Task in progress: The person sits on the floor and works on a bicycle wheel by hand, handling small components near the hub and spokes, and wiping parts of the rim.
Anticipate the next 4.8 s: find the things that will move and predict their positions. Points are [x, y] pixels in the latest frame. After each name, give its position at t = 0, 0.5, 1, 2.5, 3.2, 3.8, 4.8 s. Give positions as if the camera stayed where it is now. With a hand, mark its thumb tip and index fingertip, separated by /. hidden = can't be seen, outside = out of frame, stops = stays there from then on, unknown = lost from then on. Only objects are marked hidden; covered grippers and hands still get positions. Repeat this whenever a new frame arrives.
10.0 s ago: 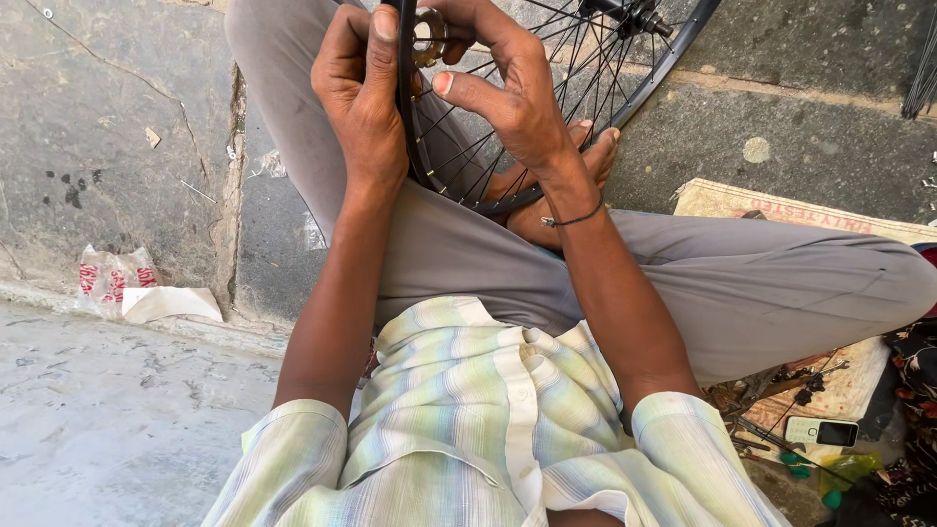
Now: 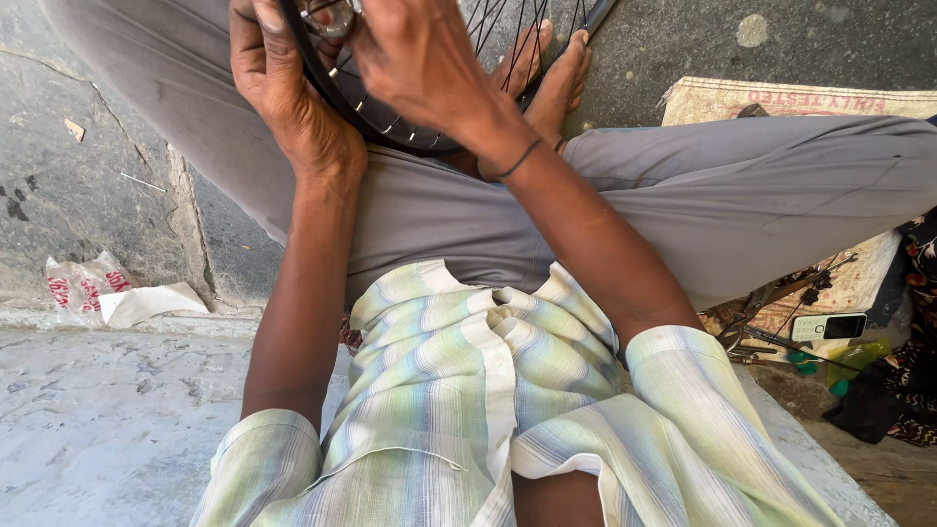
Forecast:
black spoked bicycle wheel: [483, 44] [469, 30] outside outside outside outside outside
round metal spoke wrench: [329, 15] [316, 21] [307, 10] [303, 2] hidden hidden outside
left hand: [265, 18]/[285, 16] [263, 20]/[290, 33] [247, 32]/[302, 48] [254, 32]/[271, 29] [267, 40]/[279, 32] [289, 46]/[347, 60] [292, 17]/[332, 40]
right hand: [335, 27]/[347, 0] [348, 51]/[354, 16] [359, 45]/outside [325, 49]/outside [641, 111]/[686, 88] [511, 95]/[564, 24] outside

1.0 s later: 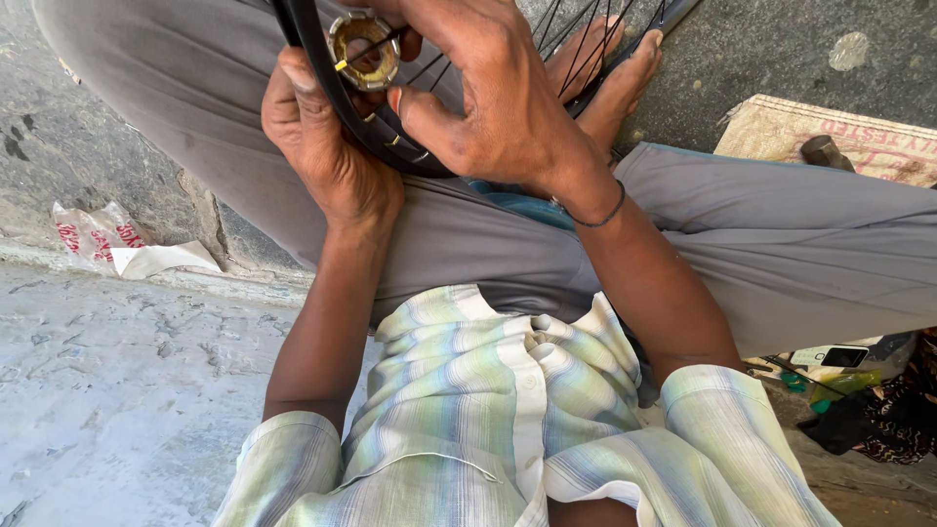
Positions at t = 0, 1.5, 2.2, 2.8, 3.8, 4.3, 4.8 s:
black spoked bicycle wheel: [542, 37] [548, 25] [513, 40] [527, 64] [584, 0] [595, 6] outside
round metal spoke wrench: [363, 51] [366, 60] hidden hidden [411, 51] [416, 69] [388, 19]
left hand: [293, 74]/[350, 83] [303, 78]/[317, 62] [321, 98]/[329, 75] [350, 116]/[402, 111] [346, 59]/[383, 74] [354, 47]/[374, 25] outside
right hand: [416, 89]/[382, 18] [383, 108]/[359, 26] [719, 203]/[774, 185] [594, 198]/[673, 144] [424, 49]/[439, 24] [437, 129]/[426, 54] unknown

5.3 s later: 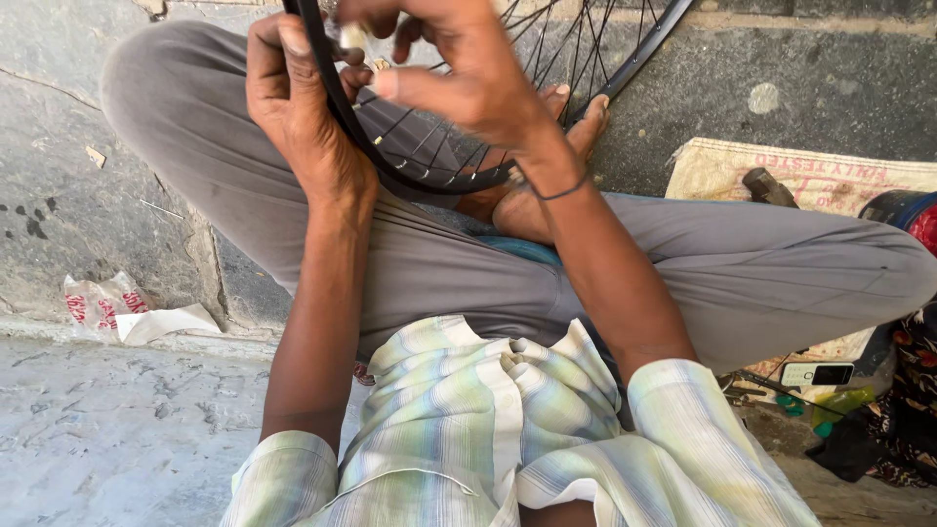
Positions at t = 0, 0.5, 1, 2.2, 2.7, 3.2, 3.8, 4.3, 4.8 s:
black spoked bicycle wheel: [534, 44] [520, 60] [503, 65] [533, 50] [539, 58] [540, 56] [556, 58] [540, 49] [543, 47]
round metal spoke wrench: [351, 37] [358, 38] hidden [395, 71] [389, 75] [378, 68] [426, 55] [380, 67] [382, 64]
left hand: [293, 35]/[315, 38] [293, 32]/[323, 39] [301, 15]/[347, 40] [335, 73]/[365, 65] [325, 70]/[357, 67] [326, 63]/[358, 73] [344, 68]/[363, 102] [323, 70]/[345, 69] [320, 73]/[346, 66]
right hand: [377, 87]/[352, 34] [363, 47]/[362, 11] [453, 30]/outside [404, 97]/[394, 31] [397, 69]/[394, 19] [403, 129]/[384, 44] [435, 79]/[452, 22] [394, 95]/[404, 64] [409, 77]/[386, 20]

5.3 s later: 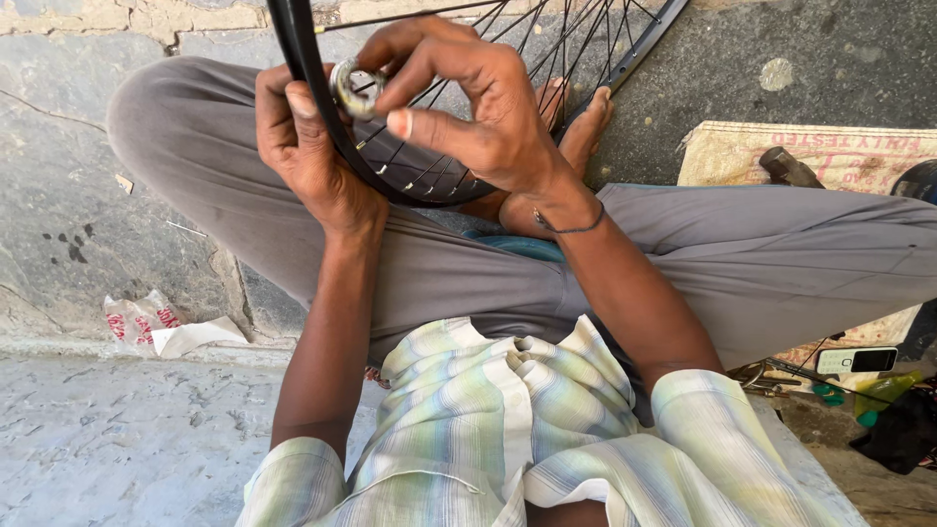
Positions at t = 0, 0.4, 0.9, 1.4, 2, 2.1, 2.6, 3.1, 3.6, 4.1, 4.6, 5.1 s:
black spoked bicycle wheel: [527, 44] [523, 53] [534, 51] [525, 57] [522, 57] [524, 54] [526, 49] [535, 52] [539, 64] [550, 43] [528, 53] [536, 54]
round metal spoke wrench: [357, 89] [359, 87] [404, 37] [393, 123] [392, 120] [404, 119] [395, 109] [390, 104] [419, 54] [349, 45] stops
left hand: [296, 96]/[322, 90] [297, 94]/[324, 92] [240, 11]/[314, 37] [335, 119]/[362, 124] [337, 125]/[372, 118] [342, 131]/[370, 108] [342, 114]/[372, 110] [339, 116]/[363, 112] [297, 63]/[332, 76] [278, 56]/[303, 55] [293, 61]/[318, 50] [286, 66]/[318, 54]
right hand: [371, 108]/[358, 18] [377, 121]/[342, 66] [391, 98]/[404, 58] [403, 145]/[395, 86] [393, 149]/[396, 94] [421, 128]/[404, 60] [409, 146]/[395, 72] [396, 140]/[364, 70] [414, 85]/[427, 51] [386, 82]/[353, 38] [384, 63]/[386, 19] [364, 60]/[371, 29]

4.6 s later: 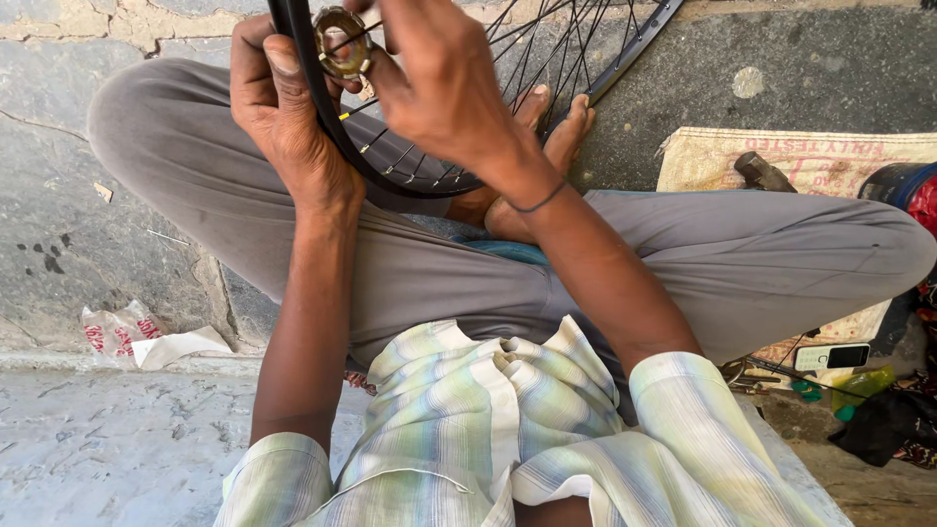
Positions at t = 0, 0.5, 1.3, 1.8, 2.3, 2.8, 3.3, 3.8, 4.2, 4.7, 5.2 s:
black spoked bicycle wheel: [512, 51] [520, 52] [530, 58] [529, 55] [516, 65] [518, 57] [527, 62] [516, 56] [514, 58] [520, 43] [517, 63]
round metal spoke wrench: [343, 44] [339, 44] [375, 32] [382, 98] [391, 98] [384, 100] [385, 92] [390, 95] [395, 97] [361, 79] [355, 95]
left hand: [279, 56]/[305, 47] [272, 61]/[304, 50] outside [315, 100]/[348, 105] [327, 126]/[367, 91] [326, 96]/[352, 92] [333, 95]/[364, 74] [328, 84]/[370, 85] [329, 74]/[369, 65] [305, 101]/[325, 90] [298, 97]/[318, 95]
right hand: [371, 60]/[372, 17] [351, 57]/[357, 26] [344, 87]/[357, 59] [388, 119]/[379, 55] [379, 110]/[406, 76] [382, 116]/[370, 34] [388, 118]/[393, 83] [409, 89]/[396, 58] [390, 123]/[394, 88] [386, 125]/[376, 34] [383, 147]/[352, 63]

